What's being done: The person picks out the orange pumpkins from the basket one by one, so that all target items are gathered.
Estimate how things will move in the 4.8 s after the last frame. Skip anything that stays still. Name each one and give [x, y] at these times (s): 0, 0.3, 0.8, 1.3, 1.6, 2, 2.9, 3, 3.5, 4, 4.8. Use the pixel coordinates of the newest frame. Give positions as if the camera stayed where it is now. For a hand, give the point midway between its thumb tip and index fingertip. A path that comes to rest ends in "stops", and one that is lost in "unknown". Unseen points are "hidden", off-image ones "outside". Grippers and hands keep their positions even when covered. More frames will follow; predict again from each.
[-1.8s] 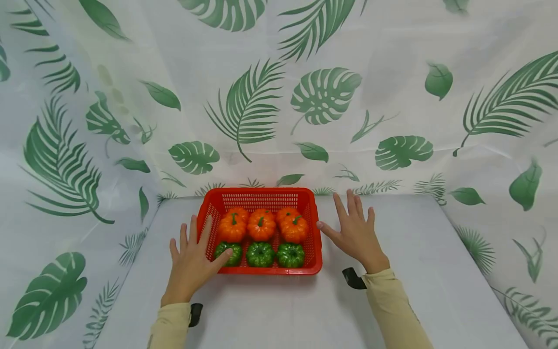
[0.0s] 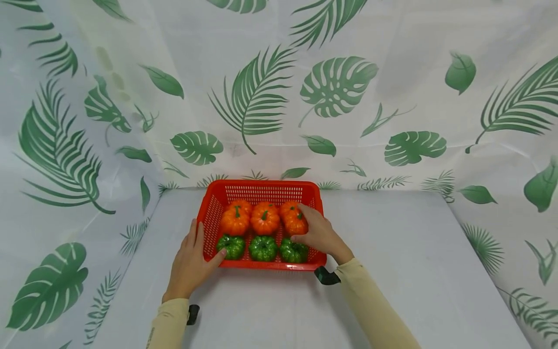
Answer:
small orange pumpkin: [296, 222] [296, 222] [306, 211] [335, 200] [346, 204] [345, 211] [341, 215] stops
right hand: [302, 220] [302, 219] [310, 210] [342, 197] [354, 201] [354, 210] [354, 214] [356, 211] [359, 192] [325, 180] [277, 208]

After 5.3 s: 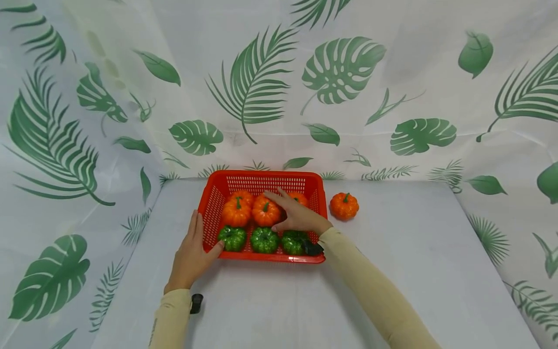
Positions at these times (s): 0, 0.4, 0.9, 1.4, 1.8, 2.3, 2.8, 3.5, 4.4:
small orange pumpkin: [266, 211] [267, 211] [266, 209] [267, 205] [271, 200] [280, 198] [299, 201] [333, 207] [352, 227]
right hand: [277, 210] [277, 210] [276, 207] [278, 202] [281, 197] [289, 196] [309, 198] [340, 204] [361, 226]

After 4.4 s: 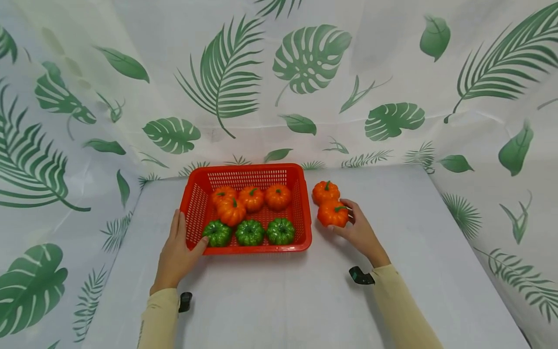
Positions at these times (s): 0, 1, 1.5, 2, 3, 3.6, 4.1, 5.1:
small orange pumpkin: [231, 211] [231, 211] [231, 211] [231, 211] [231, 211] [231, 211] [218, 207] [222, 207]
right hand: [342, 213] [347, 218] [355, 203] [333, 188] [252, 188] [242, 204] stops

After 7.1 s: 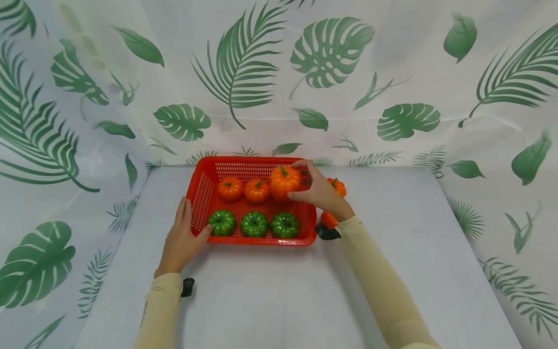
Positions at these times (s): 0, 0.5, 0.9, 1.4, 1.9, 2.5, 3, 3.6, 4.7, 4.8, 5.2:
small orange pumpkin: [285, 181] [316, 180] [341, 182] [362, 187] [366, 192] [363, 195] stops
right hand: [298, 180] [327, 178] [353, 181] [374, 186] [378, 193] [373, 195] [374, 194] [384, 180] [316, 160] [308, 161] [292, 169]

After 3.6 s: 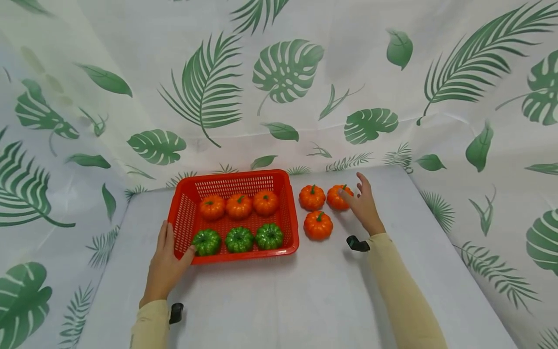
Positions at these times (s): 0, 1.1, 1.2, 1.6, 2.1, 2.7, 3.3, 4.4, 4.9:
small orange pumpkin: [266, 203] [266, 203] [266, 203] [266, 203] [266, 203] [257, 205] [256, 206] [255, 196] [264, 194]
right hand: [357, 181] [289, 169] [282, 171] [268, 179] [269, 189] [266, 201] [267, 205] [263, 194] [273, 191]

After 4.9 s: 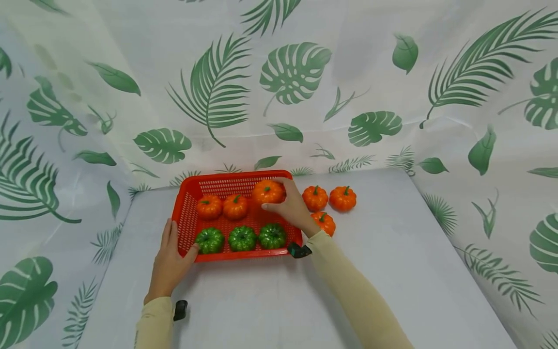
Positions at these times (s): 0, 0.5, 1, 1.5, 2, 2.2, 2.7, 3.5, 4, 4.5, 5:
small orange pumpkin: [268, 194] [284, 194] [308, 201] [330, 206] [348, 215] [352, 218] [351, 223] stops
right hand: [277, 191] [293, 192] [316, 198] [339, 204] [358, 211] [363, 214] [363, 220] [365, 219] [367, 202] [342, 184] [305, 177]

